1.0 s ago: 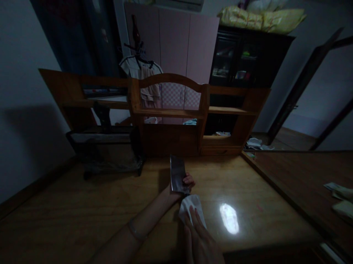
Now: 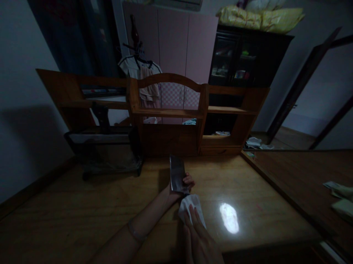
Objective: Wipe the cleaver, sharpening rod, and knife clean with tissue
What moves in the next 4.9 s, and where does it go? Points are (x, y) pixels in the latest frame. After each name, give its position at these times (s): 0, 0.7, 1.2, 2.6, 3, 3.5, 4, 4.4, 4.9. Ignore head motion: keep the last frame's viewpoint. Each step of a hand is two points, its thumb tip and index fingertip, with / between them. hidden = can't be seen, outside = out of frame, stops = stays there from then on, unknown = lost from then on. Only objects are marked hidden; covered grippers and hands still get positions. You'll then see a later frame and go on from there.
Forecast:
white tissue: (191, 208) (191, 208) (191, 208) (191, 208) (191, 208) (192, 210) (191, 202) (189, 193) (192, 210)
right hand: (187, 232)/(183, 211) (188, 232)/(184, 211) (188, 231)/(183, 211) (188, 231)/(184, 210) (188, 231)/(184, 209) (187, 235)/(183, 215) (189, 227)/(186, 205) (185, 214)/(182, 194) (188, 236)/(184, 217)

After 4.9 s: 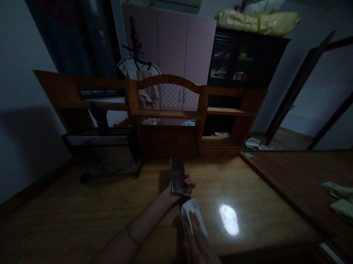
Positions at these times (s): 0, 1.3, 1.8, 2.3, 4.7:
white tissue: (192, 213) (191, 208) (190, 205) (189, 204) (189, 193)
right hand: (187, 239)/(184, 219) (186, 234)/(183, 212) (185, 230)/(182, 207) (184, 231)/(181, 209) (197, 202)/(191, 193)

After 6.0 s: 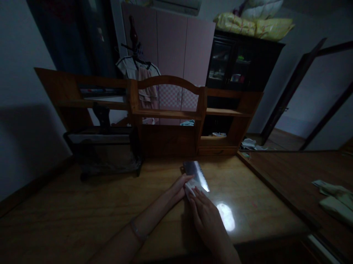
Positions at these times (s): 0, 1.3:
white tissue: (191, 188) (194, 194)
right hand: (195, 203)/(188, 189) (199, 204)/(198, 200)

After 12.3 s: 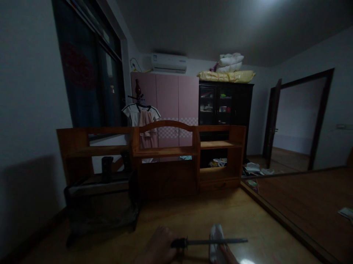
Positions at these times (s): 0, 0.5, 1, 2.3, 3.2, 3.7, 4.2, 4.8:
white tissue: hidden hidden (214, 239) (209, 235) (185, 245) (190, 252) outside (197, 237)
sharpening rod with black handle: (201, 242) (203, 241) (201, 243) (199, 249) (216, 244) (206, 256) (202, 256) (194, 247)

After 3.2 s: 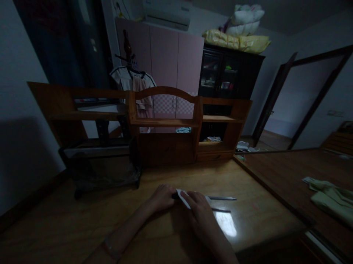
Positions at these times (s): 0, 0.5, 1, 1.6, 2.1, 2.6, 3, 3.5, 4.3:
white tissue: (185, 198) (189, 203) (224, 218) (196, 193) (198, 205) (209, 200) (219, 195) (232, 189) (193, 207)
sharpening rod with black handle: (210, 198) (201, 206) (197, 206) (191, 200) (193, 206) (195, 208) (196, 208) (196, 204) (190, 206)
right hand: (193, 208)/(182, 192) (194, 209)/(187, 192) (232, 218)/(220, 210) (198, 197)/(194, 190) (198, 204)/(196, 209) (223, 215)/(221, 221) (230, 220)/(227, 221) (236, 193)/(228, 184) (192, 206)/(191, 210)

